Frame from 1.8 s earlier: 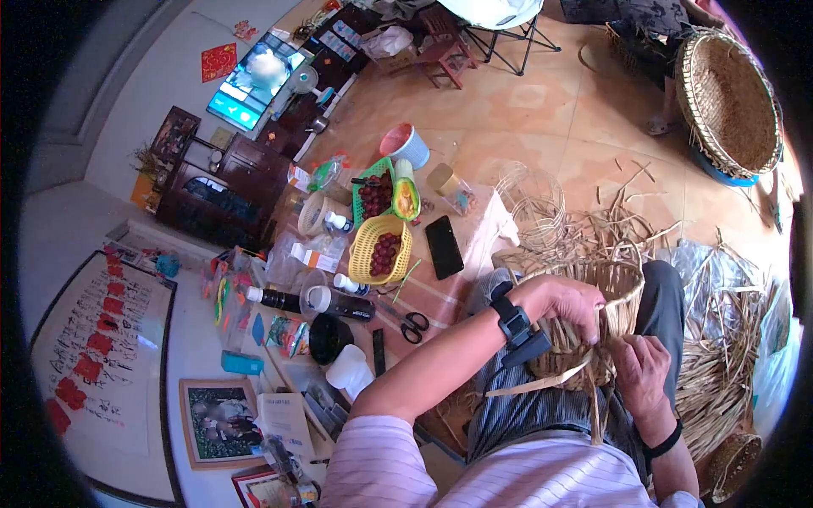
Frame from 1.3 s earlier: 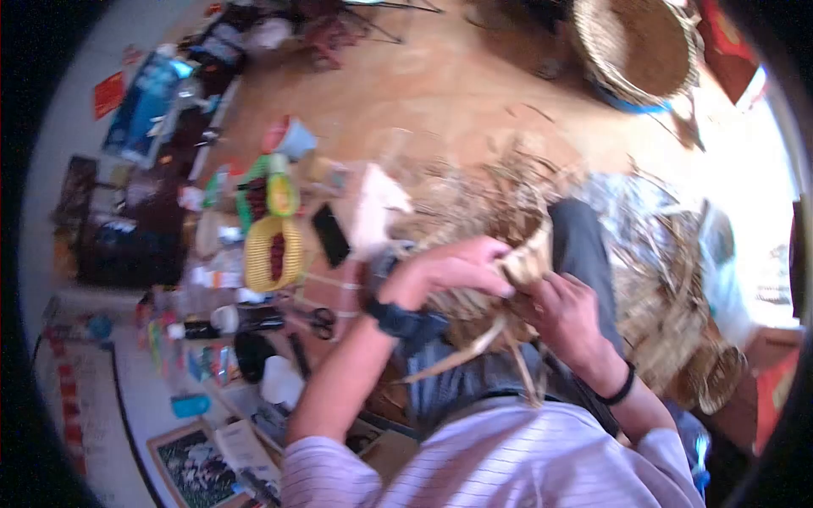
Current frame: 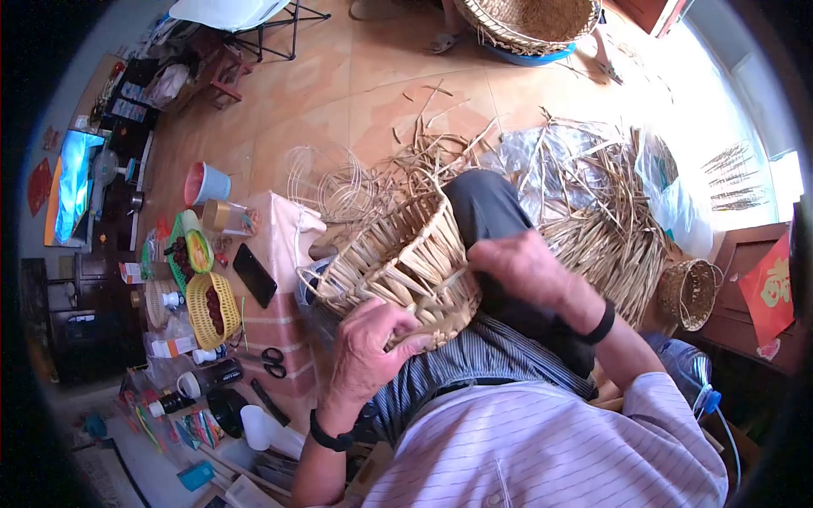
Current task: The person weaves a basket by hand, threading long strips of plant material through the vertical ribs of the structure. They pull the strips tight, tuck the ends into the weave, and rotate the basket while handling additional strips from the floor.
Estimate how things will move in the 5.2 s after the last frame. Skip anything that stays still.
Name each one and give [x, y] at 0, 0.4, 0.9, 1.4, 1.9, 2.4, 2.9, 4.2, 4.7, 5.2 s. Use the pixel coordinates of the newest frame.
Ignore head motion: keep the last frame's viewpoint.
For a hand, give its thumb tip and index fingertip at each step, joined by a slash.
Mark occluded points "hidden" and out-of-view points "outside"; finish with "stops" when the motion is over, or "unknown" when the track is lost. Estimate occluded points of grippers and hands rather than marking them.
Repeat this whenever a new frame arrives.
small woven basket with loop handles: [400, 271] [401, 271] [404, 277] [393, 281] [396, 281] [380, 282] [382, 290] [392, 284] [389, 292] [395, 286]
long dried plant strip: [406, 337] [408, 312] [383, 338] [454, 306] [479, 313] [489, 312] [514, 291] [430, 319] [427, 326] [412, 313]
long dried plant strip: [457, 273] [491, 255] [463, 269] [476, 260] [476, 260] [468, 271] [503, 270] [399, 327] [413, 324] [413, 315]
left hand: [430, 340]/[411, 325] [413, 315]/[411, 301] [385, 284]/[373, 259] [406, 302]/[411, 285] [402, 327]/[414, 303] [415, 294]/[414, 278] [465, 294]/[457, 290] [405, 308]/[390, 282] [412, 300]/[397, 291] [407, 297]/[420, 291]
right hand: [486, 269]/[488, 262] [577, 201]/[577, 200] [498, 267]/[481, 246] [467, 295]/[466, 297] [476, 322]/[471, 320] [488, 324]/[477, 319] [558, 263]/[546, 274] [442, 330]/[453, 322] [435, 329]/[447, 324] [426, 314]/[438, 312]

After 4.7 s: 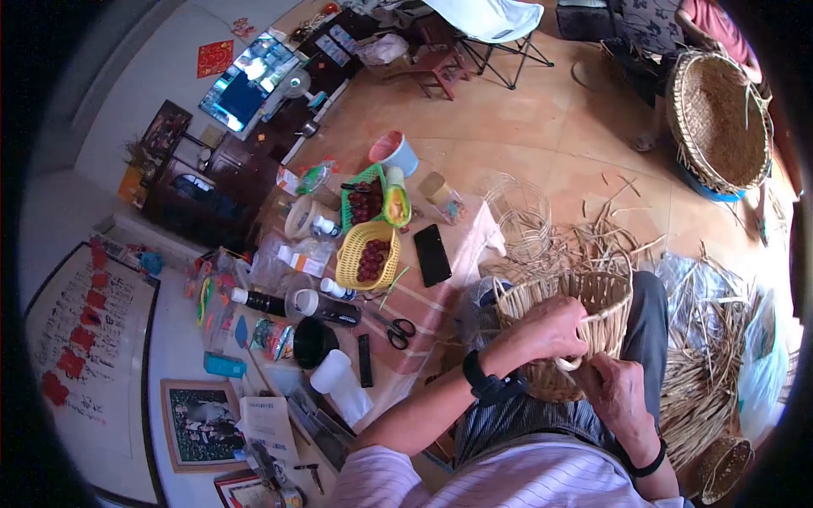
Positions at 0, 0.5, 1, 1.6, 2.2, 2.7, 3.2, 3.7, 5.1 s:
long dried plant strip: [587, 368] [585, 353] [586, 350] [589, 354] [593, 374] [600, 353] [592, 362] stops
left hand: [581, 345]/[570, 333] [571, 342]/[579, 344] [544, 316]/[547, 308] [558, 259]/[570, 267] [601, 318]/[570, 332] [591, 336]/[580, 338] [585, 343]/[579, 327] [580, 351]/[580, 349] [583, 350]/[579, 346]
right hand: [584, 375]/[594, 375] [587, 360]/[596, 363] [588, 360]/[597, 355] [586, 367]/[592, 355] [597, 353]/[608, 344] [603, 353]/[609, 345] [598, 352]/[612, 345] [592, 367]/[601, 347] [596, 364]/[599, 354]

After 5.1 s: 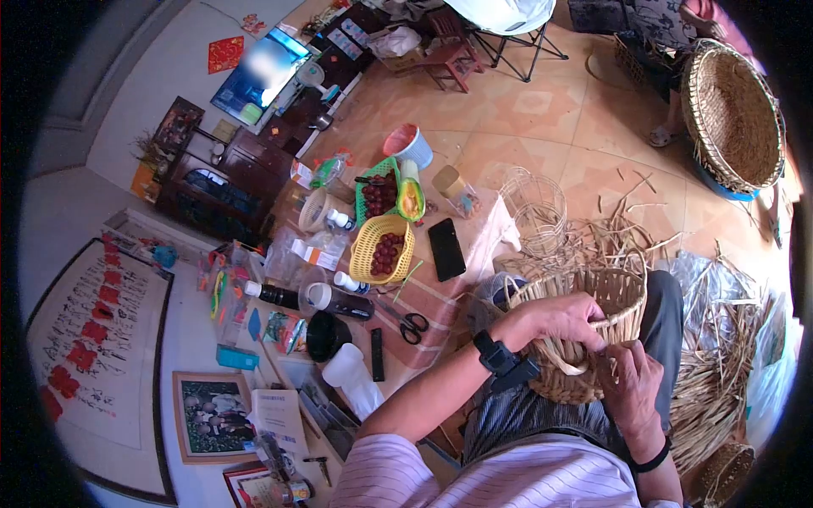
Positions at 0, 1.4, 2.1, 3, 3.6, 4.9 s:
long dried plant strip: [602, 359] [625, 358] [651, 371] [652, 363] [652, 357] [567, 353]
long dried plant strip: [570, 368] [572, 360] [563, 376] [637, 357] [667, 392] [571, 397]
left hand: [596, 351]/[592, 346] [611, 343]/[598, 336] [593, 351]/[590, 336] [598, 317]/[595, 302] [635, 360]/[633, 349] [585, 342]/[579, 321]
right hand: [608, 366]/[612, 355] [639, 361]/[646, 358] [580, 389]/[582, 375] [709, 352]/[698, 360] [747, 368]/[737, 364] [597, 390]/[594, 378]

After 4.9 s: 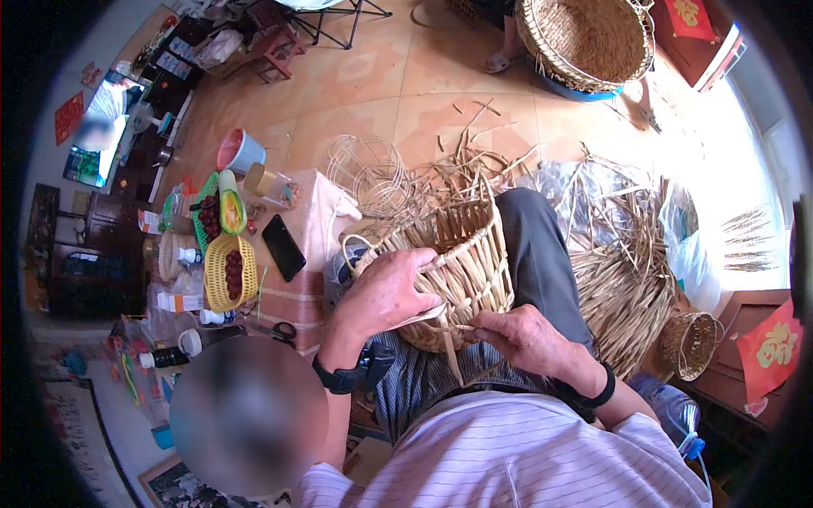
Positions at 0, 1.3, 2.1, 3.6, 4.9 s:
small woven basket with loop handles: [442, 271] [435, 277] [438, 269] [435, 278] [427, 276]
long dried plant strip: [419, 317] [395, 320] [387, 316] [409, 310] [358, 317]
long dried plant strip: [452, 356] [459, 347] [457, 345] [456, 339] [465, 347]
left hand: [439, 296]/[427, 275] [443, 296]/[431, 291] [452, 298]/[432, 285] [449, 302]/[443, 286] [442, 333]/[440, 325]
right hand: [479, 339]/[471, 328] [474, 324]/[484, 319] [452, 315]/[461, 313] [476, 311]/[466, 292] [490, 300]/[501, 284]

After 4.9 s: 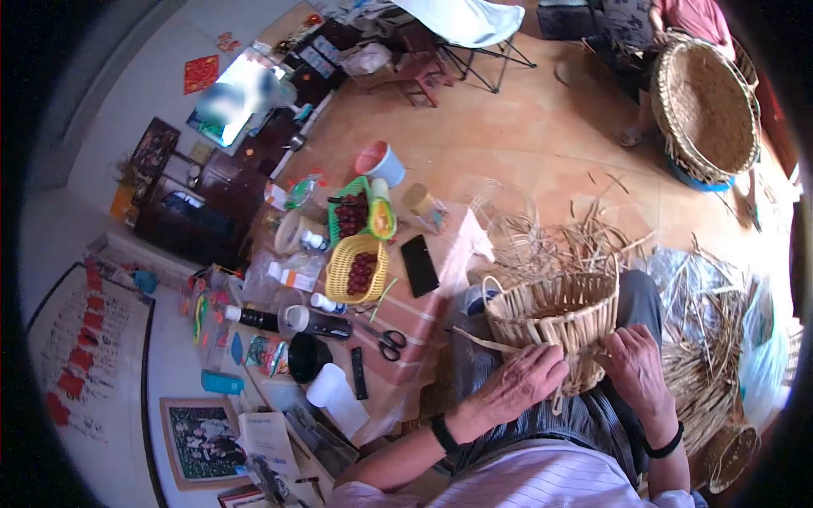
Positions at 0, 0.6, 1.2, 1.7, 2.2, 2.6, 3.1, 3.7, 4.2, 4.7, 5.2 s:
small woven basket with loop handles: [555, 328] [553, 328] [552, 331] [559, 328] [561, 328] [567, 322] [554, 327] [561, 331] [562, 332] [569, 324] [583, 326]
long dried plant strip: [493, 345] [490, 334] [503, 334] [499, 324] [510, 328] [498, 317] [495, 321] [636, 333] [647, 345] [646, 381] [635, 354]
long dried plant strip: [559, 399] [575, 375] [590, 355] [628, 338] [616, 336] [633, 333] [633, 333] [633, 333] [633, 333] [639, 325] [573, 314]
left hand: [553, 379]/[554, 371] [554, 381]/[559, 361] [562, 381]/[555, 367] [565, 363]/[569, 352] [540, 364]/[541, 351] [529, 363]/[531, 355] [522, 369]/[521, 358] [550, 353]/[556, 314] [548, 359]/[557, 335] [609, 349]/[609, 344] [563, 353]/[561, 351]
right hand: [596, 362]/[610, 350] [596, 361]/[603, 353] [619, 352]/[616, 349] [691, 313]/[693, 319] [686, 304]/[676, 294] [547, 364]/[547, 344] [532, 357]/[521, 329] [616, 340]/[600, 349] [624, 347]/[613, 358] [624, 382]/[616, 382] [620, 378]/[601, 394]

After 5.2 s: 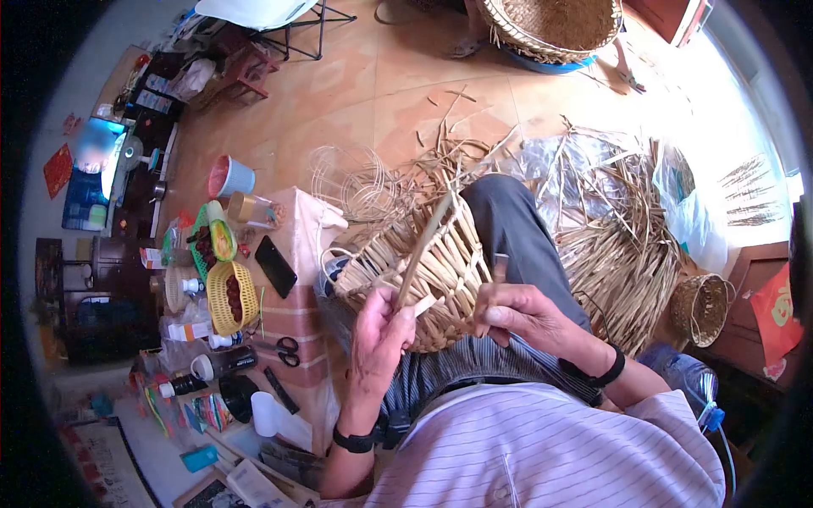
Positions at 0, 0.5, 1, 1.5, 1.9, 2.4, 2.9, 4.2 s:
small woven basket with loop handles: [417, 271] [410, 272] [420, 271] [418, 276] [417, 275] [417, 282] [412, 281] [403, 286]
long dried plant strip: [498, 277] [463, 330] [466, 314] [453, 304] [450, 299] [457, 295] [456, 302] [505, 267]
long dried plant strip: [419, 254] [367, 371] stops
left hand: [410, 307]/[409, 305] [346, 327]/[361, 323] [426, 283]/[435, 277] [415, 250]/[417, 260] [429, 246]/[432, 244] [428, 280]/[434, 270] [423, 298]/[441, 284] [430, 265]/[434, 266]
right hand: [485, 313]/[477, 334] [457, 310]/[471, 339] [446, 294]/[451, 319] [456, 295]/[463, 288] [452, 287]/[460, 281] [461, 281]/[469, 273] [466, 298]/[455, 283] [555, 263]/[555, 252]

